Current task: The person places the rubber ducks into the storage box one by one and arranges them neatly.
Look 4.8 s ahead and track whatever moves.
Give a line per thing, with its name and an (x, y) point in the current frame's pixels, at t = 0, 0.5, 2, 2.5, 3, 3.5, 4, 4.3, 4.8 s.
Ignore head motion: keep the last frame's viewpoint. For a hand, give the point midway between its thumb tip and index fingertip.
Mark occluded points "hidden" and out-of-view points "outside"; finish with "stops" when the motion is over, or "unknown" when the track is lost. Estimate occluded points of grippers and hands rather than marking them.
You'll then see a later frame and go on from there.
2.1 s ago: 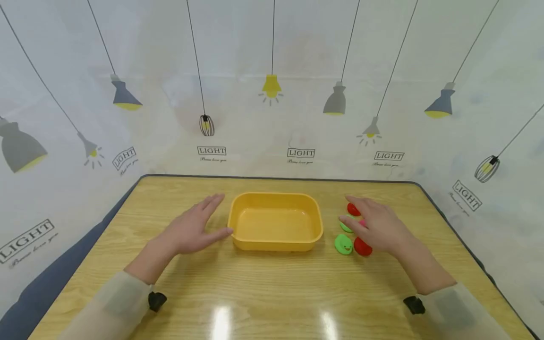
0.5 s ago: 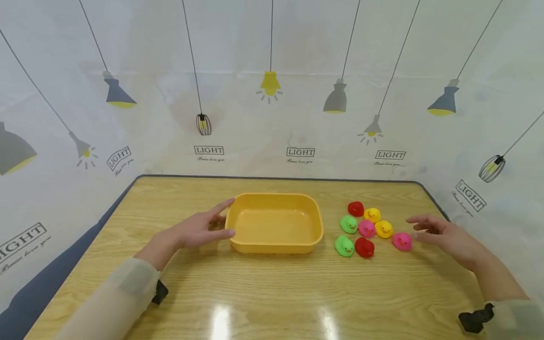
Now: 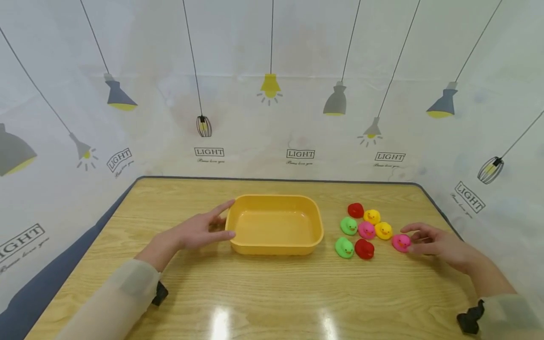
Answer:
pink rubber duck: (402, 243) (401, 242) (356, 218) (320, 211) (284, 212) (257, 211) (248, 218) stops
right hand: (397, 236) (395, 238) (356, 217) (320, 210) (285, 211) (259, 209) (250, 217) stops

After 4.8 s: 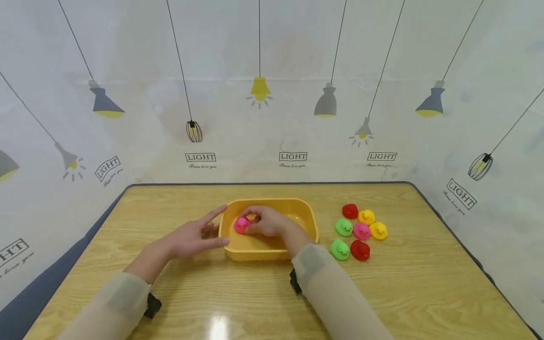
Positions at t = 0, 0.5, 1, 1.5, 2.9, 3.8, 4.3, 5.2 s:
right hand: (243, 223) (242, 222) (243, 222) (243, 222) (247, 210) (350, 205) (378, 222) (374, 228)

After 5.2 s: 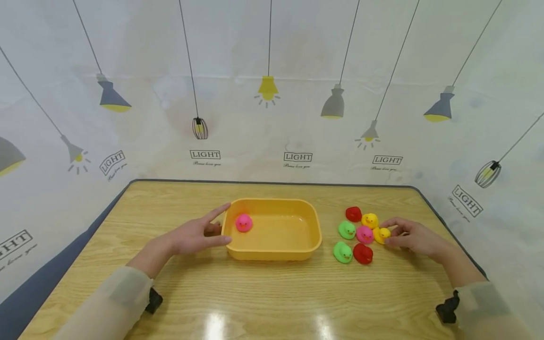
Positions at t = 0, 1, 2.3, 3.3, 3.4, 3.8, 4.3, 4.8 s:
yellow rubber duck: (382, 235) (384, 223) (296, 207) (261, 221) stops
right hand: (378, 232) (378, 220) (297, 207) (262, 220) stops

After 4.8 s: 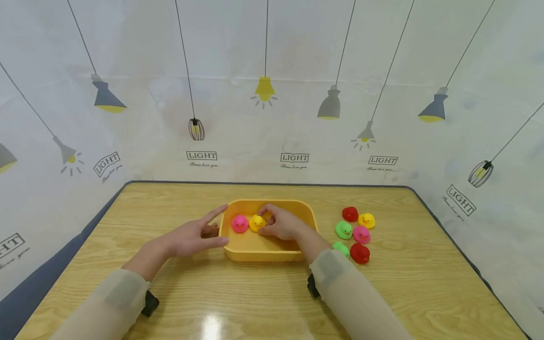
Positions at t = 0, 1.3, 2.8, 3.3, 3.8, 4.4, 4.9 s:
red rubber duck: (360, 253) (360, 253) (360, 253) (359, 252) (353, 227) (310, 212) (280, 212)
right hand: (261, 223) (319, 220) (360, 251) (359, 250) (352, 226) (309, 211) (282, 212)

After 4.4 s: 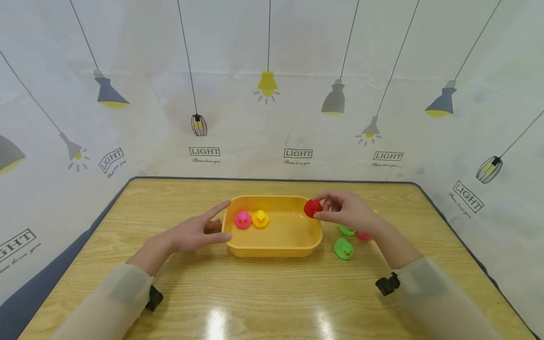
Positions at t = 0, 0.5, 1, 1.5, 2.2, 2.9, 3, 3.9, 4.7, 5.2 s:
red rubber duck: (313, 209) (283, 208) (279, 212) (278, 218) stops
right hand: (313, 208) (285, 209) (279, 213) (279, 218) (280, 217) (280, 217) (280, 217) (281, 208) (343, 213) (357, 241)

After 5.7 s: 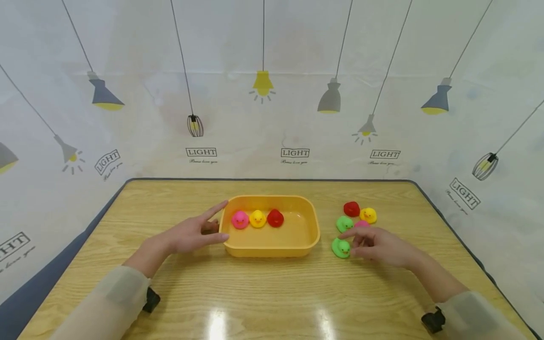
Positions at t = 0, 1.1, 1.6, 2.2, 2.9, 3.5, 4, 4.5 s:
green rubber duck: (341, 247) (341, 247) (343, 232) (326, 207) (292, 207) (292, 215) stops
right hand: (343, 242) (340, 245) (343, 232) (325, 207) (293, 207) (292, 213) stops

